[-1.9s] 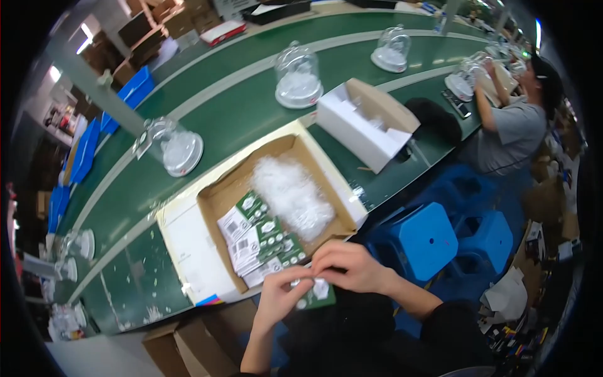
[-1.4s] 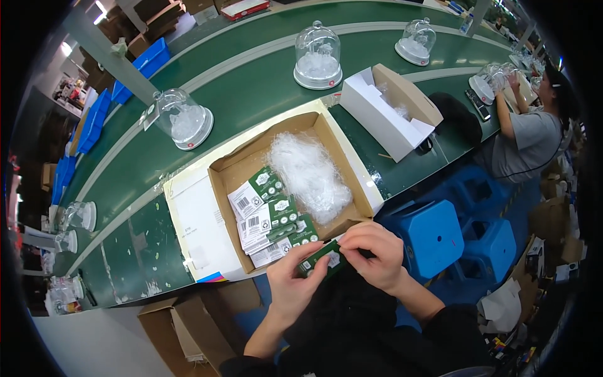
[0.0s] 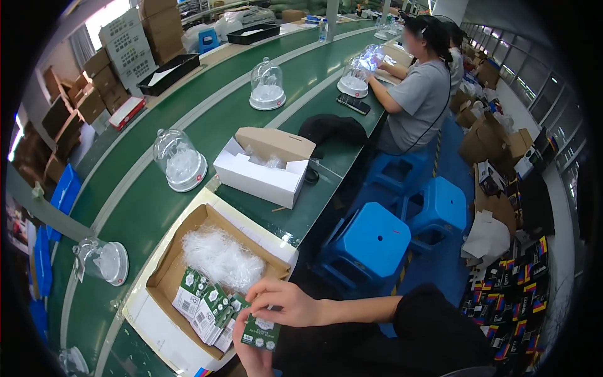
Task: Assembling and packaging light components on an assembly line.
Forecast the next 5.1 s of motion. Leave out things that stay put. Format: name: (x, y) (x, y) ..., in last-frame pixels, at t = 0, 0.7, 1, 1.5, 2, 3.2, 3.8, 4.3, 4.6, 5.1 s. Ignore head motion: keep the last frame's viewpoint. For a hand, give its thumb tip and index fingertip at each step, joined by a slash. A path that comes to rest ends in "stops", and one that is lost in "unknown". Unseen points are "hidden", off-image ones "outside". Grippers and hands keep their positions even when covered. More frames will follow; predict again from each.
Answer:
green and white folded hang tag: (261, 330) (263, 342) (258, 348) (247, 307) (275, 342) (271, 337) (264, 316) (257, 331) (248, 331) (172, 247)
thin clear plastic tag fastener: hidden hidden hidden (263, 328) (265, 325) (258, 326) (260, 319) (258, 318) (214, 287) (153, 231)
left hand: (235, 319)/(248, 306) (269, 322)/(265, 317) (248, 326)/(250, 325) (256, 332)/(252, 330) (265, 329)/(251, 321) (263, 334)/(245, 324) (266, 334)/(252, 323) (267, 333)/(254, 317) (241, 328)/(212, 311) (155, 249)/(150, 239)
right hand: (258, 314)/(256, 309) (273, 348)/(270, 344) (275, 338)/(270, 334) (273, 328)/(268, 324) (271, 325)/(266, 323) (271, 330)/(265, 326) (276, 336)/(271, 331) (273, 327)/(268, 325) (253, 314)/(246, 314) (153, 223)/(155, 224)

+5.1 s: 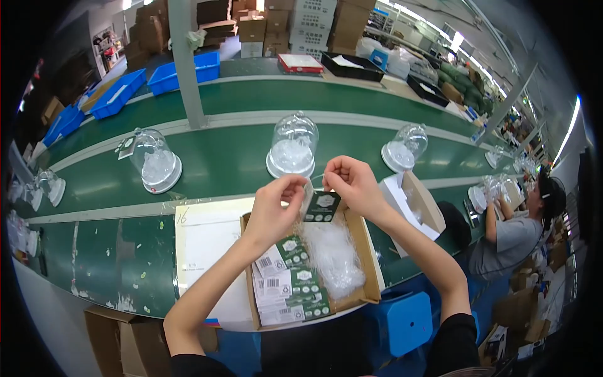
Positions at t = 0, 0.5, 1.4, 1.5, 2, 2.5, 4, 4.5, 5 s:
green and white folded hang tag: (321, 206) (276, 131) (272, 128) (272, 127) hidden hidden (313, 138) stops
green and white folded hang tag: hidden hidden hidden hidden hidden hidden (281, 288) (321, 313) (333, 307)
thin clear plastic tag fastener: (317, 179) (295, 115) (285, 116) (285, 117) hidden hidden hidden hidden hidden
left hand: (301, 193)/(304, 181) (276, 128)/(280, 121) (274, 122)/(279, 118) (273, 123)/(277, 116) (287, 124)/(288, 121) (278, 124)/(282, 119) (271, 298)/(270, 294) (297, 317)/(316, 307) (323, 322)/(333, 306)
right hand: (325, 174)/(324, 176) (306, 115)/(306, 113) (294, 121)/(296, 123) (296, 123)/(298, 125) (293, 121)/(293, 125) (283, 122)/(281, 127) (354, 258)/(356, 256) (367, 255)/(369, 252) (378, 268)/(380, 267)

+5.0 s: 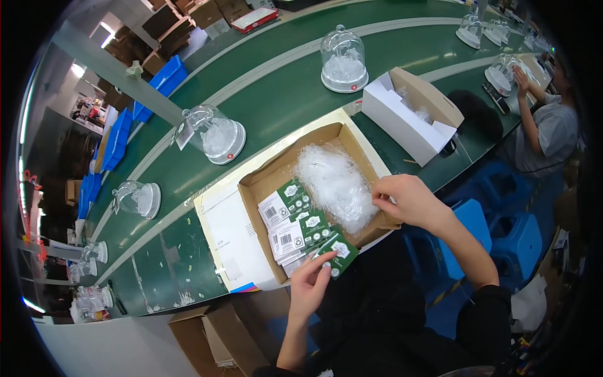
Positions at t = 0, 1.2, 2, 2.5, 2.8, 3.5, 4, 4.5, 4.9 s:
green and white folded hang tag: (335, 254) (348, 261) (348, 259) (348, 258) (334, 250) (340, 239) (342, 251) (350, 244) (353, 242)
thin clear plastic tag fastener: hidden hidden hidden (351, 163) (359, 244) (350, 241) (353, 235) stops
right hand: (377, 200)/(381, 198) (366, 167)/(364, 159) (361, 158)/(361, 154) (355, 160)/(356, 164) (361, 237)/(365, 242) (356, 251)/(354, 251) (360, 239)/(366, 240) (362, 237)/(367, 237) (362, 235)/(368, 234)

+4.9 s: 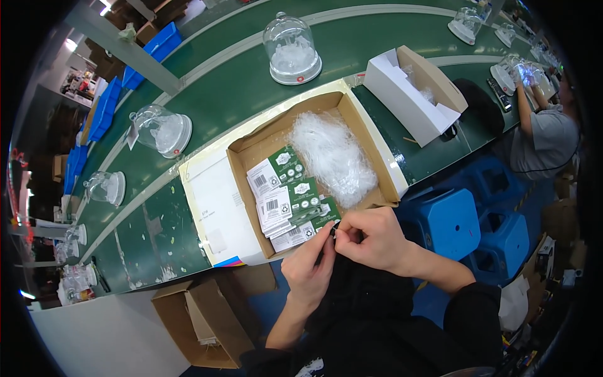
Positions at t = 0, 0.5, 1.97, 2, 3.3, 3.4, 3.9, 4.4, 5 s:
green and white folded hang tag: (329, 239) (332, 244) (333, 219) (333, 218) (329, 240) (332, 240) (329, 230) (334, 222) (324, 245)
thin clear plastic tag fastener: (334, 233) (331, 226) (333, 247) (330, 247) (331, 235) stops
left hand: (330, 237)/(328, 223) (318, 235)/(324, 221) (313, 232)/(316, 229) (314, 232)/(316, 228) (319, 244)/(315, 237) (320, 242)/(317, 235) (314, 234)/(311, 227) (316, 236)/(314, 230) (328, 243)/(320, 232)
right hand: (339, 233)/(346, 233) (338, 234)/(343, 231) (340, 253)/(332, 244) (341, 253)/(333, 245) (354, 228)/(342, 224) (352, 231)/(341, 226) (346, 237)/(341, 223) (345, 236)/(337, 230) (339, 241)/(339, 235)

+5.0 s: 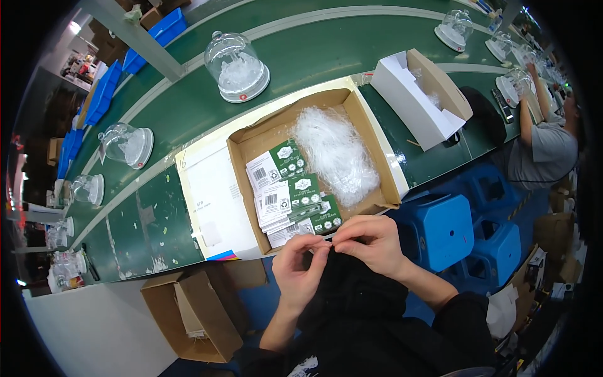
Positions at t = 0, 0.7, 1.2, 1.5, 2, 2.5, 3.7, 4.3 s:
green and white folded hang tag: (320, 249) (328, 251) (318, 243) (291, 252) (198, 209) (168, 165) hidden hidden
thin clear plastic tag fastener: (331, 240) (330, 243) (324, 243) (306, 224) hidden hidden hidden hidden
left hand: (325, 247)/(317, 235) (327, 250)/(318, 234) (322, 247)/(310, 226) (304, 228)/(291, 202) (265, 184)/(237, 151) (221, 149)/(204, 127) (165, 74)/(164, 62) (171, 66)/(170, 60)
right hand: (337, 246)/(337, 240) (337, 247)/(333, 241) (332, 251)/(328, 243) (315, 225)/(312, 218) (275, 154)/(274, 148) (214, 113)/(216, 112) (182, 55)/(190, 58) (187, 54)/(185, 54)

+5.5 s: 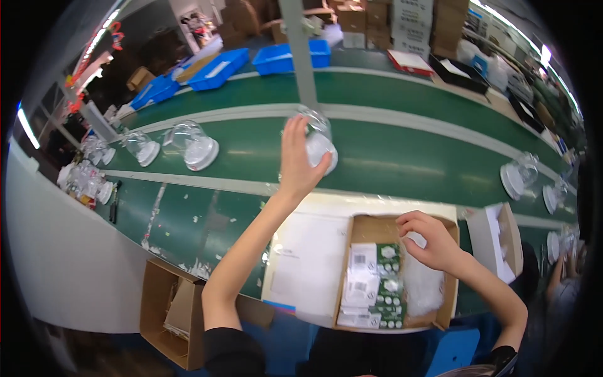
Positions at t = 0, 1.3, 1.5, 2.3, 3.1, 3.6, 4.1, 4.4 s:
green and white folded hang tag: hidden (356, 310) (364, 330) (383, 333) (392, 331) stops
left hand: (326, 155)/(310, 120) (350, 307)/(347, 289) (359, 324)/(359, 304) (371, 327)/(382, 319) (382, 327)/(390, 319) (384, 328)/(385, 313) (383, 329)/(385, 314) (386, 330)/(389, 315)
right hand: (407, 240)/(404, 234) (437, 279)/(443, 270) (432, 276)/(436, 271) (443, 287)/(447, 290) (446, 303)/(442, 304) (436, 304)/(434, 300) (439, 298)/(435, 293) (436, 299)/(435, 291)

